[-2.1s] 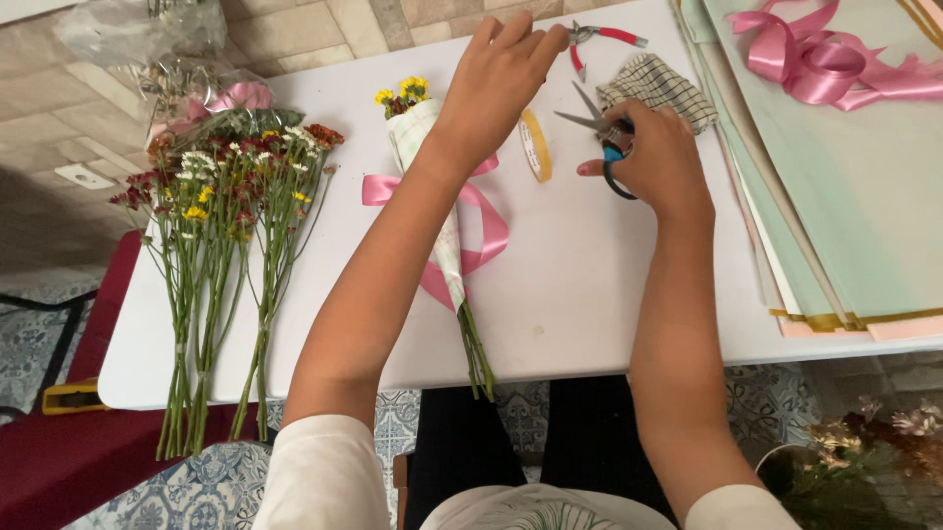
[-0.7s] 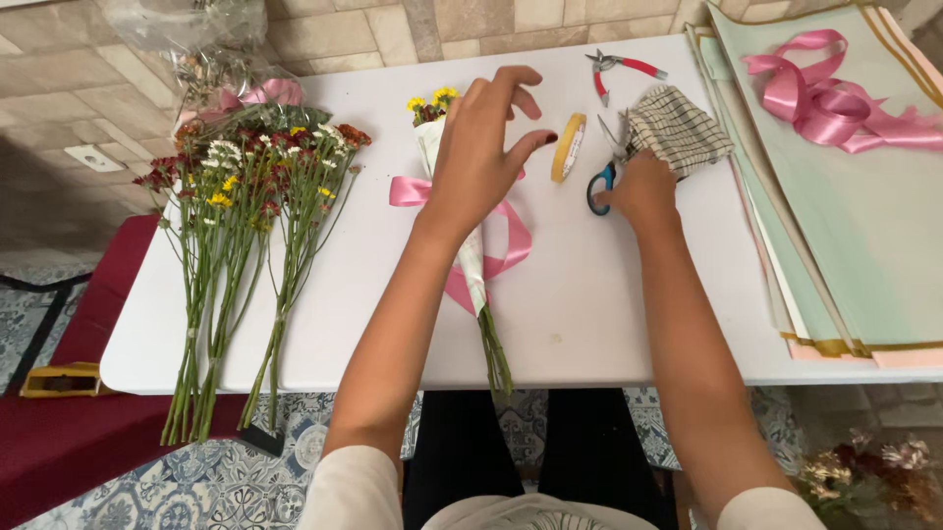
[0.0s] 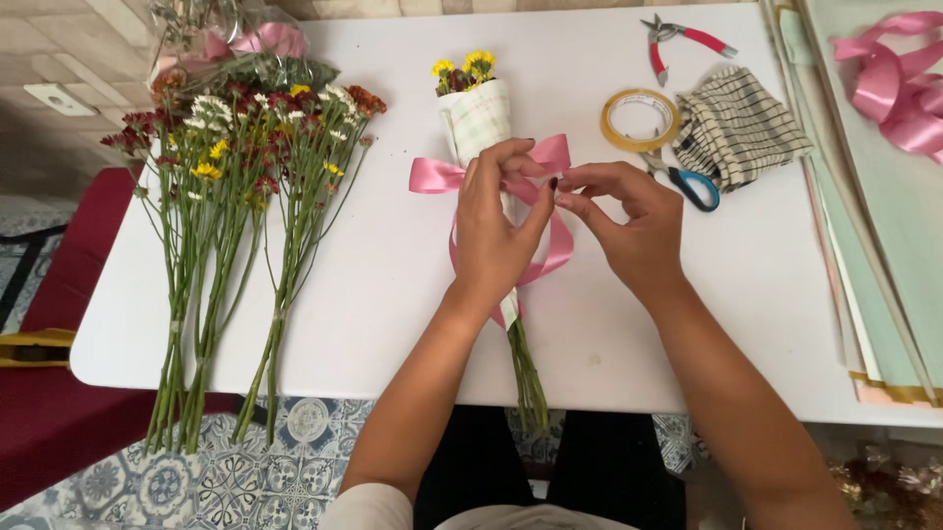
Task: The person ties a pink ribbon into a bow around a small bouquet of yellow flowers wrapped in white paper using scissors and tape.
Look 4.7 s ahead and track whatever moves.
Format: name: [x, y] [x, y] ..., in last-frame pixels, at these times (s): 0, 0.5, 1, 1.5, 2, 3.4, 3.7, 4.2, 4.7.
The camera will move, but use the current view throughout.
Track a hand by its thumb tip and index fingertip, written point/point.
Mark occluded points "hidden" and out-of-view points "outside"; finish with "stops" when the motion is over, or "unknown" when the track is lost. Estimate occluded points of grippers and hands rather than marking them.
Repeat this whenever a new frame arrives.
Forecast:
small piece of clear tape: [557, 183] [571, 181] [571, 181] [575, 182] [581, 193] [588, 196] [596, 190] [593, 160] [592, 171]
left hand: [551, 185]/[532, 149] [548, 181]/[537, 150] [560, 187]/[549, 153] [561, 192]/[554, 157] [562, 199]/[559, 164] [568, 221]/[570, 159] [565, 223]/[575, 153] [555, 220]/[562, 140] [573, 228]/[560, 133]
right hand: [556, 198]/[566, 173] [577, 179]/[585, 167] [577, 181]/[594, 164] [579, 183]/[588, 173] [572, 196]/[593, 192] [578, 201]/[591, 183] [577, 194]/[607, 168] [605, 171]/[599, 162] [594, 171]/[606, 174]

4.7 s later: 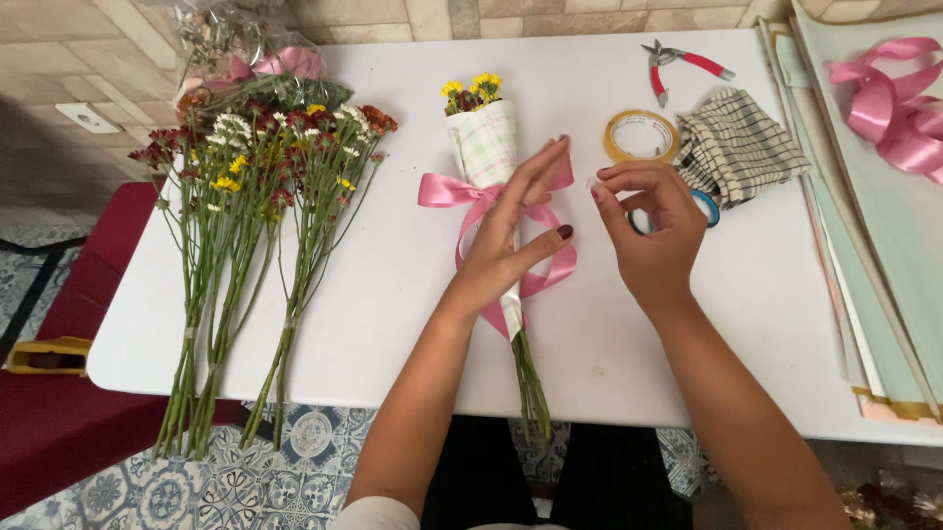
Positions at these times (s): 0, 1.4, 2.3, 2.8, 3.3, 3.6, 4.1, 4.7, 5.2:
pink ribbon bow: [489, 193] [547, 200] [548, 209] [549, 207] [547, 199] [547, 202] [552, 211] [552, 207] [536, 207]
left hand: [575, 236]/[563, 147] [536, 197]/[544, 187] [536, 195]/[553, 182] [538, 199]/[550, 176] [538, 195]/[541, 189] [544, 204]/[547, 194] [541, 208]/[545, 210] [546, 207]/[548, 192] [533, 219]/[534, 206]
right hand: [596, 183]/[607, 186] [575, 195]/[593, 169] [549, 214]/[554, 203] [555, 208]/[560, 199] [557, 204]/[572, 185] [552, 197]/[560, 176] [575, 186]/[576, 187] [560, 208]/[557, 197] [546, 217]/[542, 203]

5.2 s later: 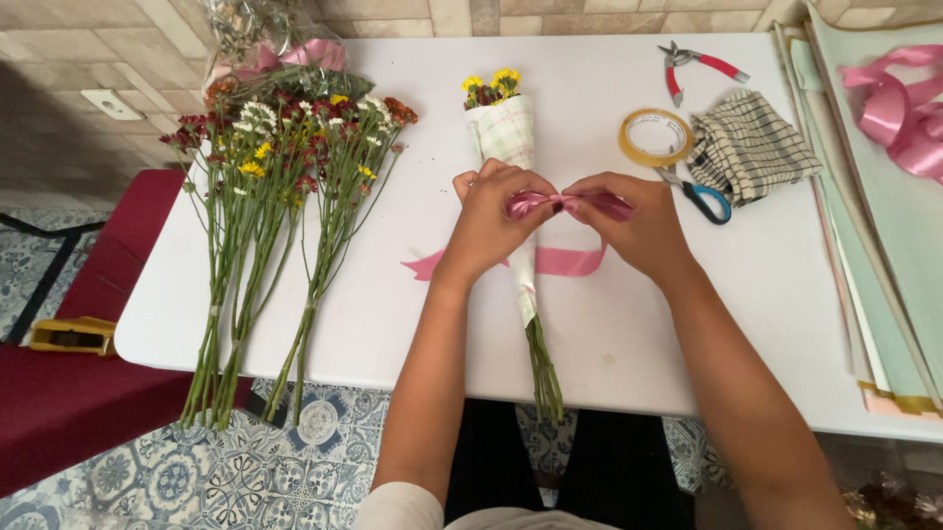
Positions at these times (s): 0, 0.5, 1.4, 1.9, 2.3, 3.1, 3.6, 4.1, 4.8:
pink ribbon bow: [560, 200] [504, 173] [575, 179] [579, 158] [563, 164] [531, 167] [539, 172] [544, 49] outside
yellow bouquet wrapped in white paper: [517, 227] [517, 227] [529, 218] [545, 181] [533, 185] [531, 192] [540, 171] [533, 44] [577, 10]
left hand: [556, 212]/[558, 200] [451, 168]/[456, 164] [547, 193]/[504, 171] [520, 157]/[515, 137] [523, 165]/[541, 147] [556, 193]/[543, 156] [574, 194]/[560, 154] [551, 39]/[557, 32] [584, 60]/[598, 18]
right hand: [569, 211]/[566, 197] [517, 170]/[512, 167] [597, 179]/[590, 169] [591, 160]/[593, 145] [574, 158]/[575, 149] [545, 156]/[543, 150] [556, 155]/[558, 149] [562, 33]/[567, 24] outside

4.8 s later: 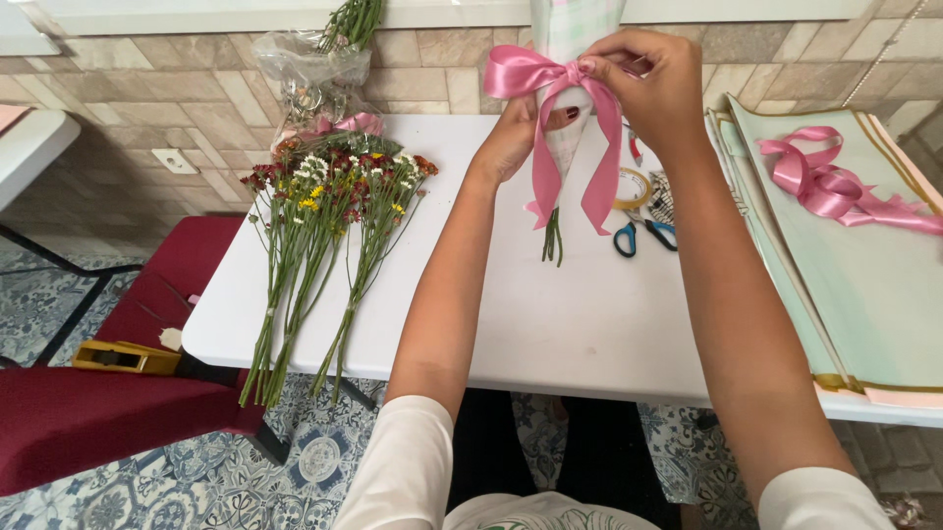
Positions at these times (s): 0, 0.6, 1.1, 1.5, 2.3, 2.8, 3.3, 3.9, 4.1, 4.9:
pink ribbon bow: [572, 72] [565, 72] [563, 79] [567, 80] [543, 149] [542, 137] [536, 135] [537, 133] [533, 135] [529, 135]
yellow bouquet wrapped in white paper: [567, 85] [560, 83] [557, 83] [560, 84] [548, 90] [545, 93] [541, 90] [542, 90] [538, 90] [530, 90]
left hand: [573, 116]/[581, 91] [562, 109]/[567, 77] [559, 108]/[535, 49] [562, 113]/[550, 56] [542, 105]/[524, 43] [537, 90]/[521, 41] [535, 91]/[520, 36] [535, 89]/[521, 37] [532, 89]/[518, 37] [527, 84]/[508, 38]
right hand: [578, 62]/[581, 62] [568, 60]/[582, 66] [565, 65]/[576, 71] [579, 65]/[583, 71] [551, 135]/[552, 143] [551, 122]/[563, 126] [546, 122]/[553, 126] [544, 122]/[574, 101] [536, 130]/[572, 106] [529, 129]/[541, 123]

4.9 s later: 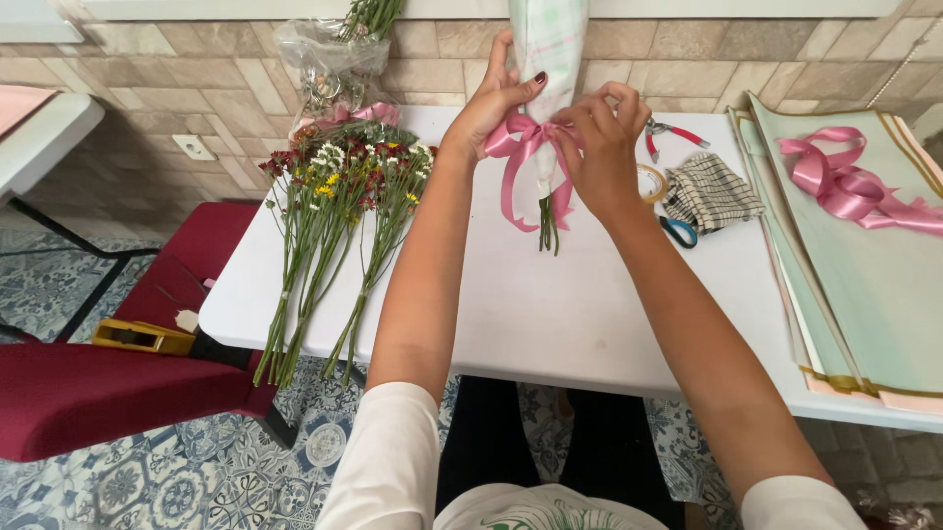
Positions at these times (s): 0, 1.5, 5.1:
pink ribbon bow: [545, 131] [558, 13] hidden
yellow bouquet wrapped in white paper: [548, 85] [560, 74] [573, 74]
left hand: [545, 79]/[527, 33] [560, 83]/[530, 16] [574, 85]/[545, 24]
right hand: [546, 125]/[558, 120] [612, 3]/[608, 10] unknown

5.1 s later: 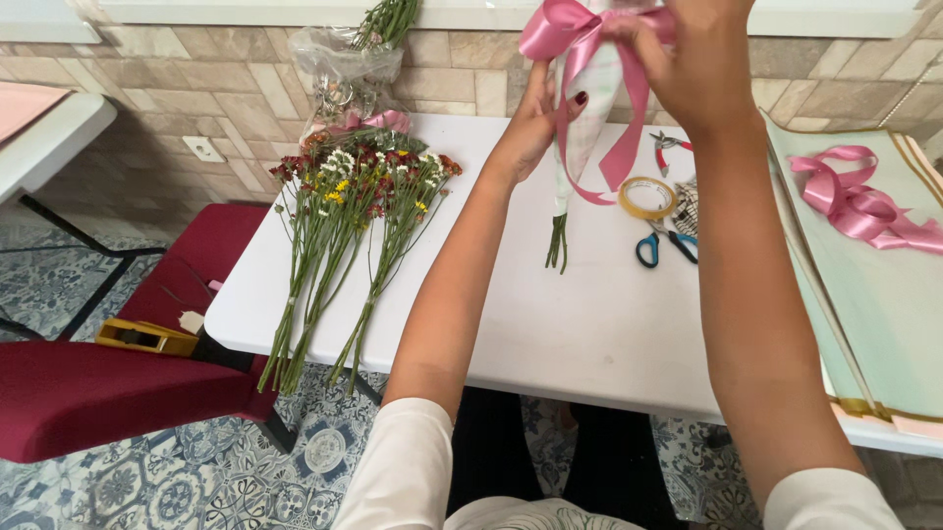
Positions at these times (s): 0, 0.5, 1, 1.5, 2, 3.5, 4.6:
pink ribbon bow: hidden hidden outside outside outside [579, 20] [578, 29]
yellow bouquet wrapped in white paper: [586, 85] [589, 84] [571, 64] [568, 42] [610, 0] [586, 20] [582, 31]
left hand: [587, 96]/[559, 36] [586, 112]/[561, 39] [564, 50]/[545, 5] [525, 85]/[542, 69] [550, 187]/[565, 181] [561, 176]/[569, 169] [561, 177]/[570, 169]

